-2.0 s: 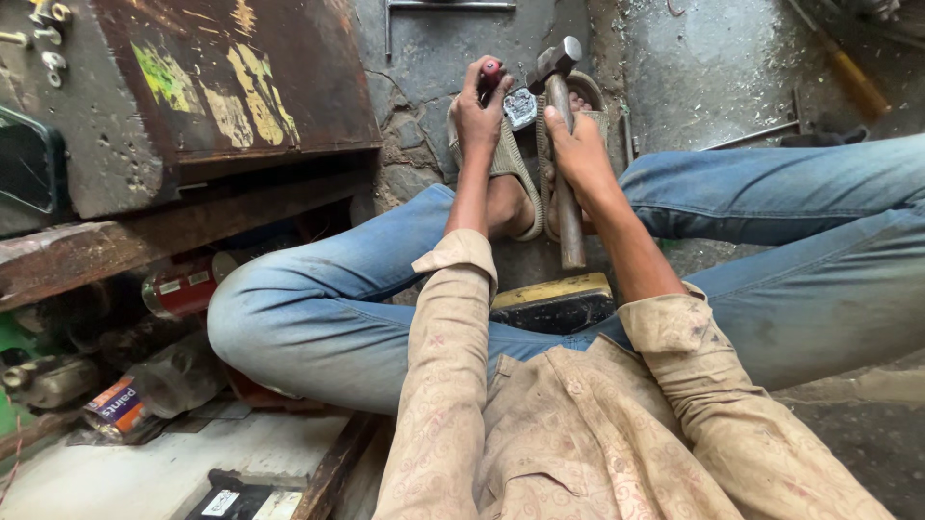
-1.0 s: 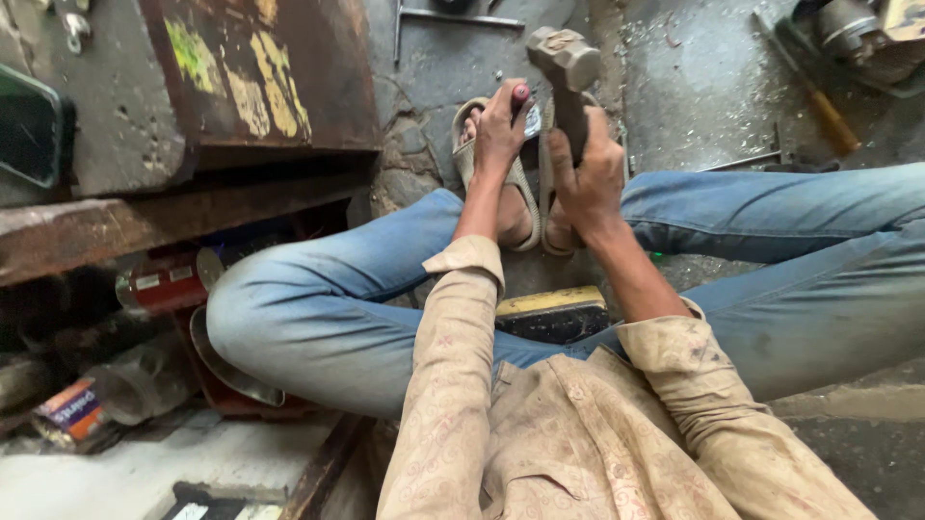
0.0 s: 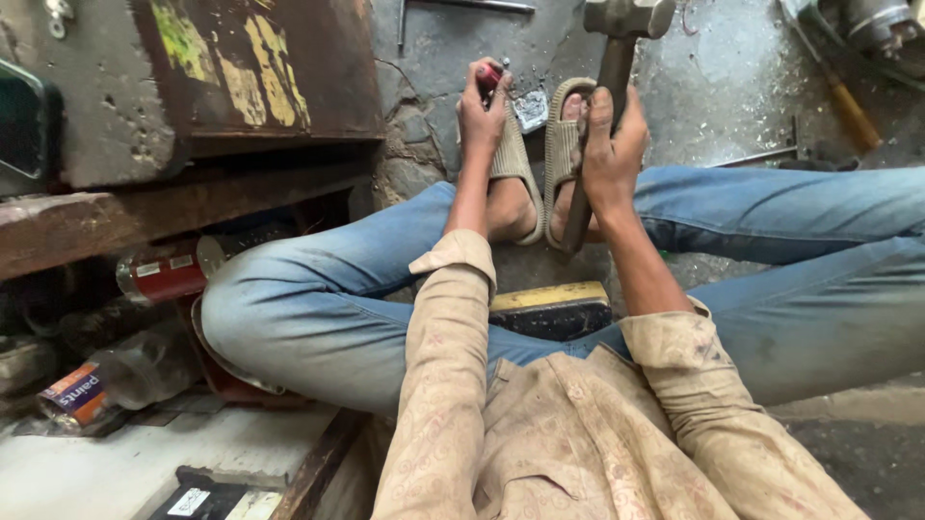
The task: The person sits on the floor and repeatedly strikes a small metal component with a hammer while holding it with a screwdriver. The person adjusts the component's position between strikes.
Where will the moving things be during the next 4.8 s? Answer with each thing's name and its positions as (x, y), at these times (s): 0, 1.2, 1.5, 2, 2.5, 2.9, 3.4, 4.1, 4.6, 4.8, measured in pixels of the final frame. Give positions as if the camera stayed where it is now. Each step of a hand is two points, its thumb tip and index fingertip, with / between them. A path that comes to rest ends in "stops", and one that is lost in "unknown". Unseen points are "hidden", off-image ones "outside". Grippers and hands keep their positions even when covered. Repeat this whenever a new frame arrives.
hammer with wooden handle: (607, 94) (561, 98) (551, 101) (539, 96) (536, 114) (564, 136) (570, 154) (572, 155) (568, 147) (560, 114)
red-handled screwdriver: (494, 77) (500, 78) (502, 82) (507, 81) (492, 82) (463, 93) (468, 95) (482, 90) (506, 84) (510, 85)
left hand: (509, 69)/(494, 60) (516, 81)/(503, 64) (517, 82)/(503, 65) (519, 82)/(509, 58) (506, 75)/(491, 57) (471, 71)/(455, 65) (475, 77)/(456, 62) (497, 80)/(482, 63) (521, 85)/(507, 64) (523, 85)/(512, 67)
right hand: (603, 94)/(597, 104) (544, 98)/(557, 98) (535, 103)/(551, 103) (528, 110)/(551, 93) (522, 122)/(547, 95) (557, 93)/(543, 115) (579, 90)/(547, 132) (584, 95)/(554, 129) (566, 104)/(552, 130) (544, 107)/(558, 106)

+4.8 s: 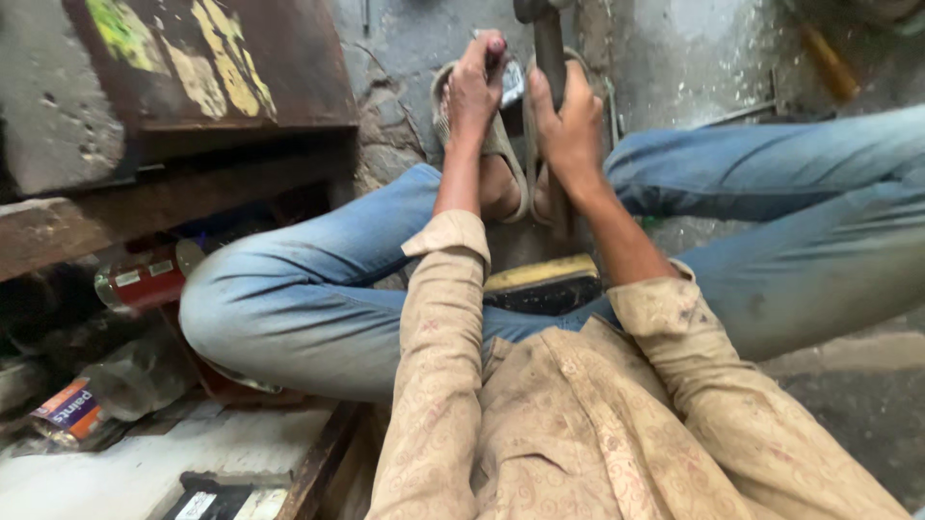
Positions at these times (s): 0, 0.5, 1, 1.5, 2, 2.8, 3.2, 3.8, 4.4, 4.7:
hammer with wooden handle: (551, 79) (613, 47) (544, 104) (568, 112) (561, 114) (558, 120) (554, 103) (567, 106) stops
red-handled screwdriver: (496, 51) (498, 52) (489, 59) (475, 60) (451, 70) (455, 71) (473, 35) (463, 42) (467, 72) (472, 70)
left hand: (510, 50)/(498, 30) (511, 50)/(499, 31) (504, 52)/(493, 34) (495, 49)/(480, 42) (451, 42)/(446, 39) (453, 42)/(444, 35) (467, 17)/(463, 5) (464, 15)/(455, 3) (481, 50)/(470, 45) (488, 52)/(477, 43)
right hand: (533, 72)/(548, 71) (578, 106)/(589, 88) (534, 93)/(543, 103) (566, 76)/(551, 105) (557, 77)/(542, 107) (552, 81)/(545, 115) (537, 79)/(553, 79) (550, 71)/(562, 88) (547, 75)/(552, 85) (547, 74)/(551, 76)

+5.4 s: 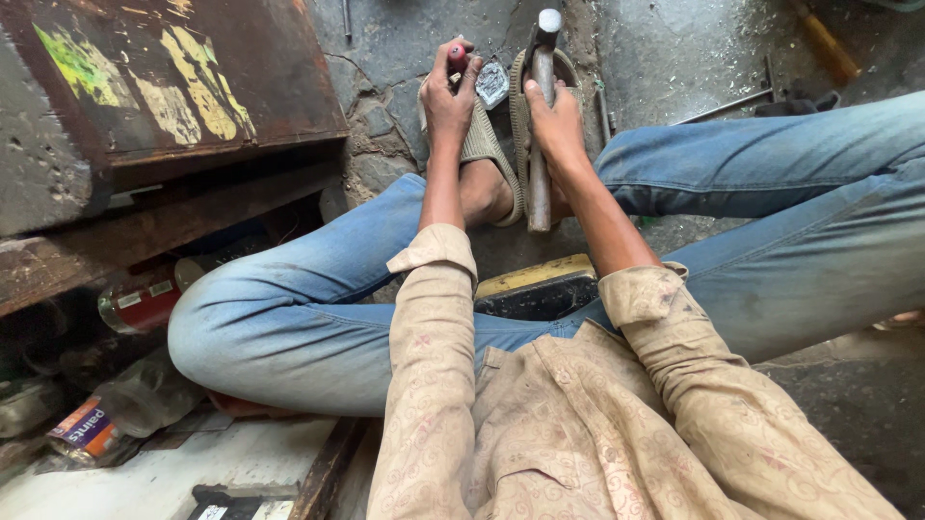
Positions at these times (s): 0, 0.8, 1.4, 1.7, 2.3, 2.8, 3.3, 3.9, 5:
hammer with wooden handle: (542, 101) (541, 101) (537, 87) (544, 80) (559, 96) (559, 86) stops
right hand: (523, 61)/(537, 61) (525, 70)/(534, 72) (514, 71)/(531, 74) (522, 74)/(549, 82) (536, 76)/(579, 61) (537, 83)/(579, 61) (534, 74)/(583, 58) (533, 64)/(576, 55) (532, 62)/(576, 51)

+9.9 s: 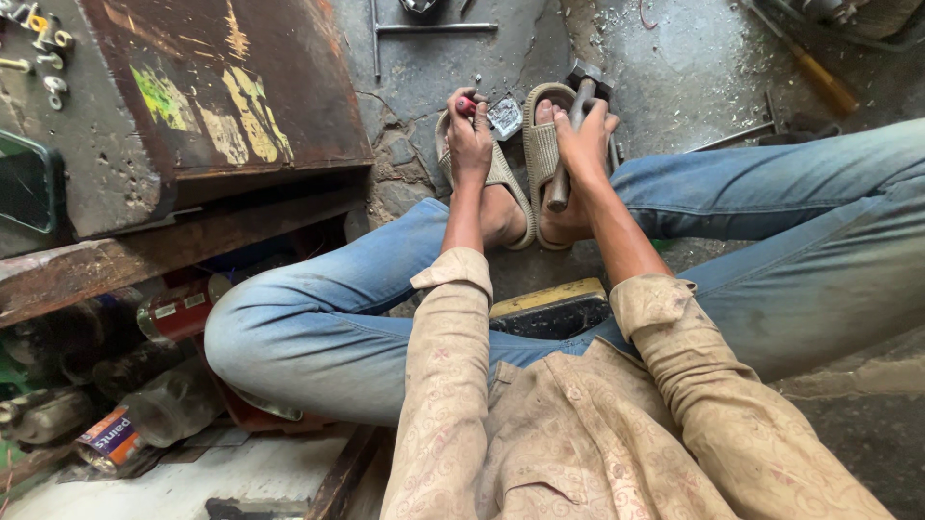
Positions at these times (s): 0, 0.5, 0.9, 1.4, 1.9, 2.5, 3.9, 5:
hammer with wooden handle: (575, 121) (575, 122) (577, 129) (542, 85) (555, 103) (540, 101) (541, 117) (525, 111)
red-handled screwdriver: (468, 108) (470, 112) (478, 114) (480, 111) (475, 108) (482, 109) (456, 104) (489, 105)
left hand: (483, 93)/(468, 81) (485, 98)/(473, 89) (495, 104)/(482, 94) (497, 105)/(480, 95) (488, 97)/(479, 89) (496, 99)/(483, 89) (465, 86)/(457, 85) (506, 95)/(489, 81)
right hand: (553, 96)/(588, 82) (553, 92)/(597, 74) (558, 99)/(556, 108) (534, 114)/(561, 86) (536, 125)/(560, 111) (527, 126)/(549, 100) (529, 132)/(551, 127) (519, 140)/(543, 114)

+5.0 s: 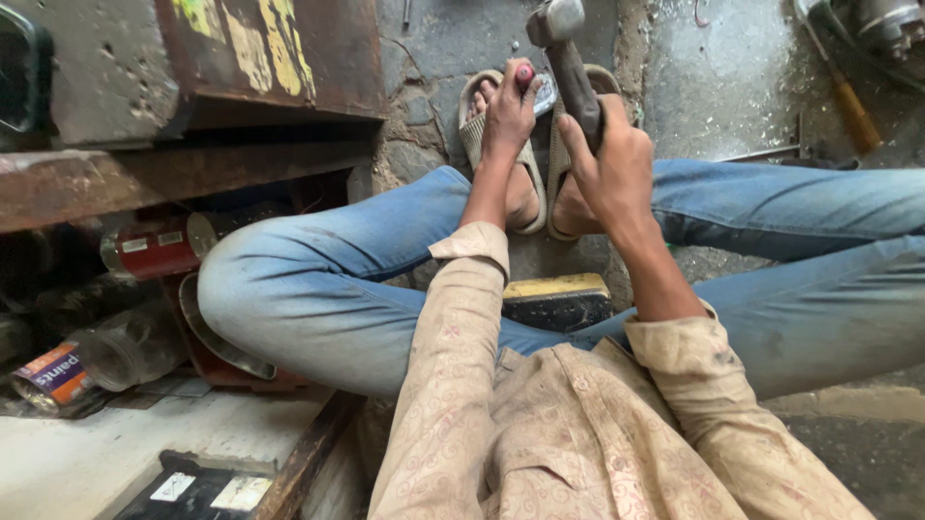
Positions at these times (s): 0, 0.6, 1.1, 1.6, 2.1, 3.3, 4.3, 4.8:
hammer with wooden handle: (575, 90) (597, 106) (605, 116) (606, 105) (623, 100) (769, 115) (691, 88) (687, 97)
red-handled screwdriver: (525, 77) (525, 81) (530, 68) (518, 75) (508, 83) (502, 82) stops
left hand: (545, 69)/(529, 51) (544, 73)/(531, 61) (542, 63)/(530, 64) (520, 89)/(517, 88) (518, 84)/(501, 87) (508, 87)/(489, 78) (509, 79)/(496, 76) (510, 81)/(498, 77)
right hand: (564, 119)/(591, 96) (583, 112)/(601, 124) (606, 98)/(590, 121) (608, 88)/(589, 106) (634, 70)/(604, 81) (810, 111)/outside (720, 70)/(699, 28) (716, 72)/(683, 31)

